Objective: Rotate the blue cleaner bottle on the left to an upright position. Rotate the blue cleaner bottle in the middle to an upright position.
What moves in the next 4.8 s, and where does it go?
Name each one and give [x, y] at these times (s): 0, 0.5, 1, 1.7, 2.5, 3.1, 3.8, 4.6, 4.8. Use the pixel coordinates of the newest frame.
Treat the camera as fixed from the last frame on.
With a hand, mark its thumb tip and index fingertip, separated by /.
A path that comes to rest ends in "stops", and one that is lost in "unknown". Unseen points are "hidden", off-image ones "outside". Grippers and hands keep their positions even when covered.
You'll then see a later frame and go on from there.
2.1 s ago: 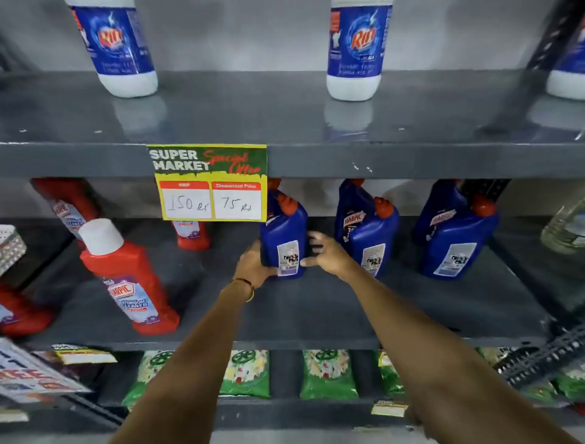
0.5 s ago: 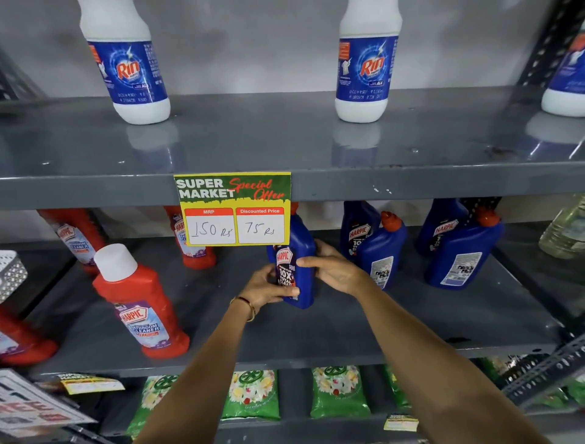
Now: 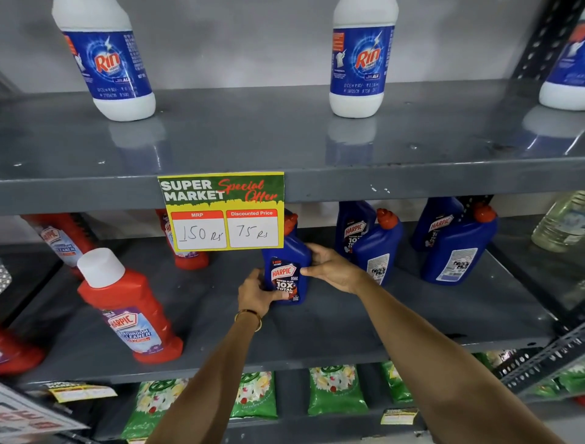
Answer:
blue Harpic cleaner bottle: [378, 250] [378, 250] [378, 250] [374, 252] [381, 236] [393, 253] [378, 250] [373, 258] [371, 258]
left hand: [290, 295]/[270, 277] [288, 300]/[265, 286] [324, 318]/[304, 304] [372, 292]/[350, 264] [384, 272]/[362, 263] [387, 299]/[390, 271] [379, 292]/[360, 270] [376, 294]/[353, 286] [388, 298]/[365, 291]
right hand: [300, 273]/[293, 249] [303, 279]/[302, 253] [357, 302]/[361, 289] [385, 282]/[381, 257] [375, 268]/[378, 235] [394, 273]/[377, 249] [394, 262]/[381, 238] [397, 273]/[391, 250] [416, 274]/[416, 256]

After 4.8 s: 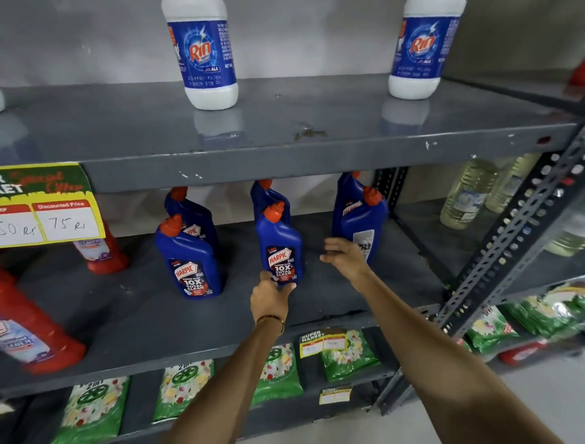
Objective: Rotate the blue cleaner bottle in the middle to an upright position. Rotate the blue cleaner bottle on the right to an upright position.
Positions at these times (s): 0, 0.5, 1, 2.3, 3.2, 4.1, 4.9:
blue Harpic cleaner bottle: [362, 228] [362, 228] [362, 230] [378, 230] [367, 228] [367, 234] [384, 259]
left hand: [294, 283]/[275, 279] [350, 273]/[327, 253] [360, 260]/[346, 242] [377, 258]/[376, 248] [368, 259]/[349, 249] [359, 265]/[349, 259] [376, 291]/[359, 285]
right hand: [320, 259]/[324, 242] [374, 260]/[386, 245] [368, 247]/[370, 236] [382, 234]/[369, 223] [387, 233]/[378, 216] [380, 262]/[380, 251] [396, 285]/[395, 275]

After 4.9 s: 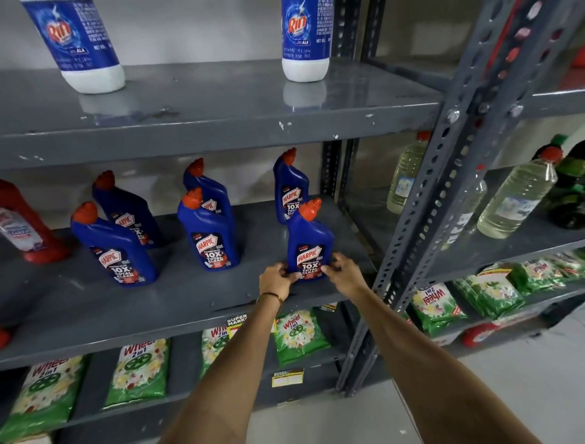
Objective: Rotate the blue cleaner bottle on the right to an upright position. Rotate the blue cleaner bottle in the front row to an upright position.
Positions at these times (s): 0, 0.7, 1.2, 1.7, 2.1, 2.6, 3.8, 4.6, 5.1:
blue Harpic cleaner bottle: [208, 233] [208, 233] [208, 233] [208, 233] [208, 233] [210, 233] [203, 271] stops
left hand: [302, 274]/[289, 268] [306, 281]/[292, 276] [290, 287]/[270, 276] [205, 299]/[193, 290] [187, 281]/[176, 275] [204, 260]/[203, 252] [191, 296]/[187, 288] [109, 319]/[110, 314] [86, 286]/[87, 286]
right hand: [322, 268]/[325, 258] [325, 274]/[329, 263] [326, 282]/[342, 267] [278, 300]/[290, 295] [226, 274]/[247, 260] [221, 248]/[229, 238] [217, 289]/[224, 280] [191, 323]/[209, 311] [132, 281]/[158, 263]

